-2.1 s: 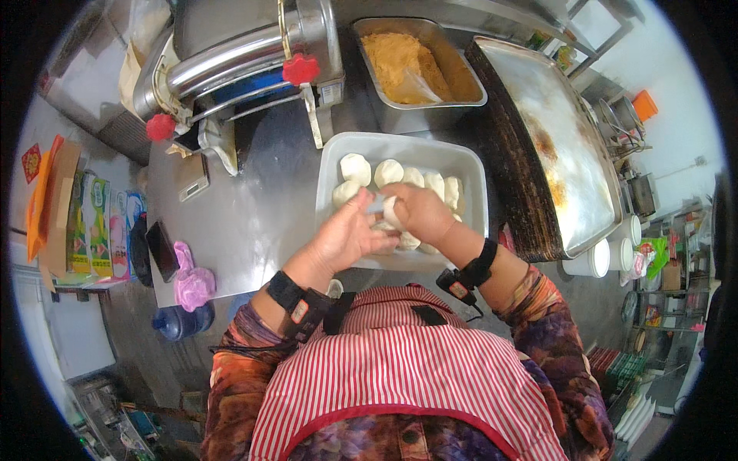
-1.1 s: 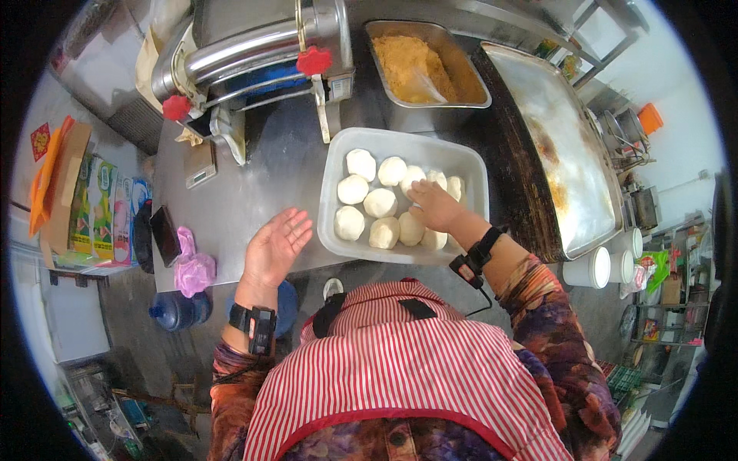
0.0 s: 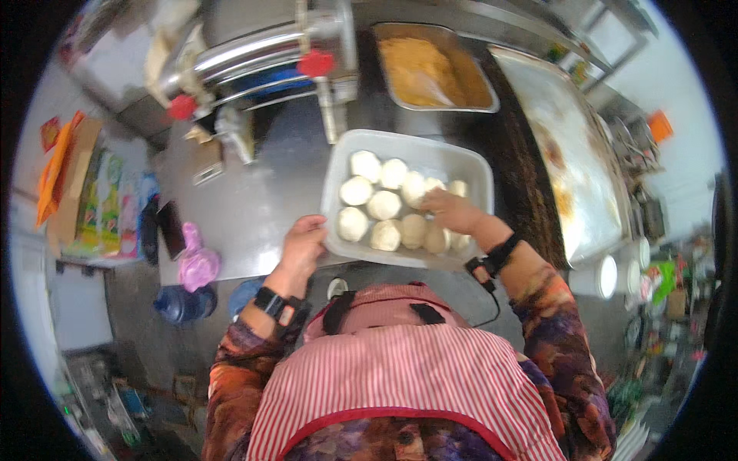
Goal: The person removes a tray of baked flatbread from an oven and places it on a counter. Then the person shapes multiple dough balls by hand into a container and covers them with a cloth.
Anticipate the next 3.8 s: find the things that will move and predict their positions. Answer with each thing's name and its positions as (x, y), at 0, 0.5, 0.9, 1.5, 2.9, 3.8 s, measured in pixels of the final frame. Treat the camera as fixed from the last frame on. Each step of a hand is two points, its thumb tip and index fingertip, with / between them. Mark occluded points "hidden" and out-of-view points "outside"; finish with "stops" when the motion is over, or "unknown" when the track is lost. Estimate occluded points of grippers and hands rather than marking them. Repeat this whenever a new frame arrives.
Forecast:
pink patterned cloth: (197, 263) (197, 263) (201, 256) (270, 205) (411, 207) (403, 208)
left hand: (327, 230)/(325, 219) (245, 243)/(237, 232) (176, 239)/(186, 237) (244, 212)/(240, 208) (430, 161)/(430, 143) (359, 165)/(357, 162)
right hand: (434, 215)/(422, 201) (464, 211)/(457, 195) (386, 217)/(377, 204) (323, 192)/(323, 184) (481, 253)/(477, 245) (475, 242)/(479, 240)

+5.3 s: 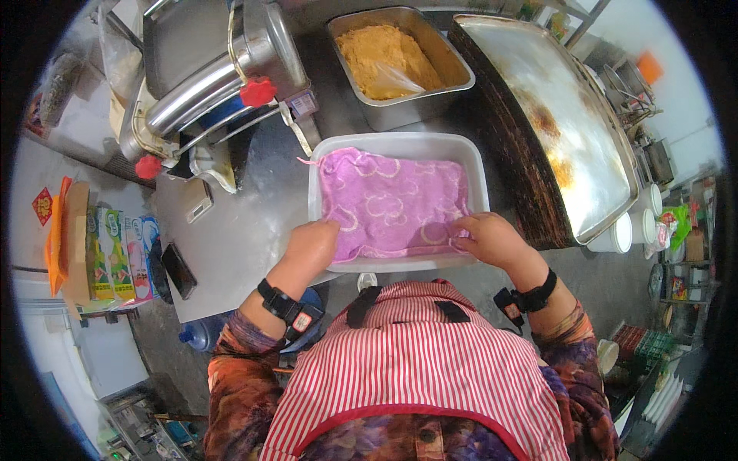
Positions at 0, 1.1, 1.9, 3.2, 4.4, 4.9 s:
white plastic container: (398, 202) (385, 204) (236, 255) (240, 249) hidden hidden
pink patterned cloth: (393, 205) (384, 206) (239, 259) (236, 245) hidden hidden
left hand: (331, 234)/(329, 232) (315, 247)/(312, 243) (208, 312)/(205, 305) (290, 257)/(296, 252) (507, 258)/(509, 257) (556, 310)/(554, 308)
right hand: (462, 242)/(460, 228) (479, 233)/(475, 203) (305, 249)/(303, 233) (524, 339)/(526, 323) (562, 393)/(563, 385) (543, 432)/(544, 426)

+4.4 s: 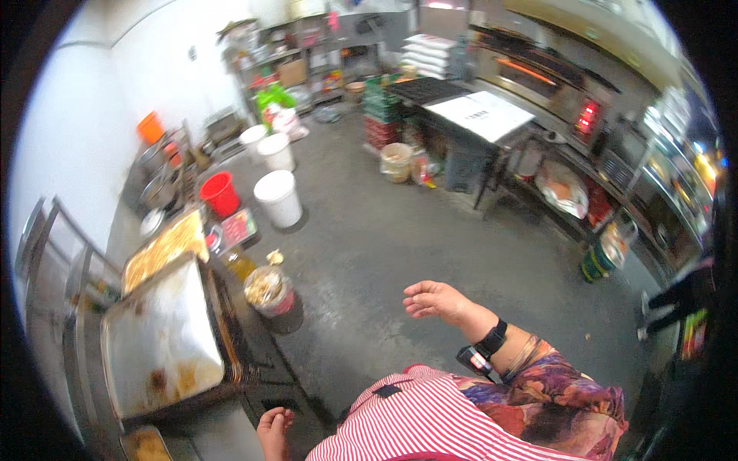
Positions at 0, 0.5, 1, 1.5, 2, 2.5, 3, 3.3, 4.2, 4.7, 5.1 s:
left hand: (280, 415)/(281, 409) (319, 348)/(321, 343) (381, 278)/(386, 279) (409, 199)/(414, 204) (421, 177)/(424, 180) (445, 181)/(449, 183) (441, 184)/(444, 187) (438, 188)/(442, 190) (442, 193)/(445, 195) (433, 195)/(435, 196) (409, 198)/(409, 193)
right hand: (413, 299)/(406, 295) (475, 279)/(468, 276) (534, 260)/(528, 257) (542, 239)/(543, 235) (557, 227)/(559, 226) (571, 243)/(577, 242) (571, 238)/(573, 237) (569, 236)/(570, 234) (570, 244)/(571, 241) (564, 239)/(565, 237) (552, 223)/(553, 220)

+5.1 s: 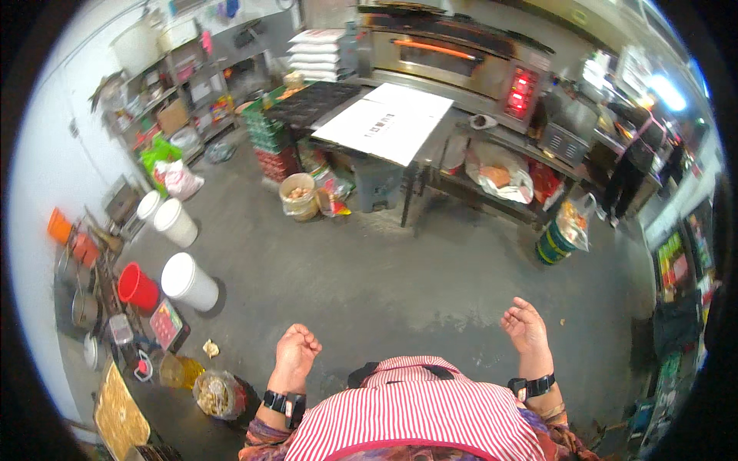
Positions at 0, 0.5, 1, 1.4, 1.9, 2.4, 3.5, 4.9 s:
baking tray of golden flatbread: (120, 413) (120, 413) (120, 413) (120, 413) (120, 413) (120, 413) (120, 421) (93, 377)
left hand: (306, 337)/(303, 331) (259, 337)/(256, 335) (252, 290)/(249, 286) (249, 372)/(243, 367) outside outside outside (104, 392)/(104, 386)
right hand: (516, 309)/(516, 299) (516, 253)/(515, 260) (635, 211)/(629, 149) (487, 131)/(451, 84) unknown

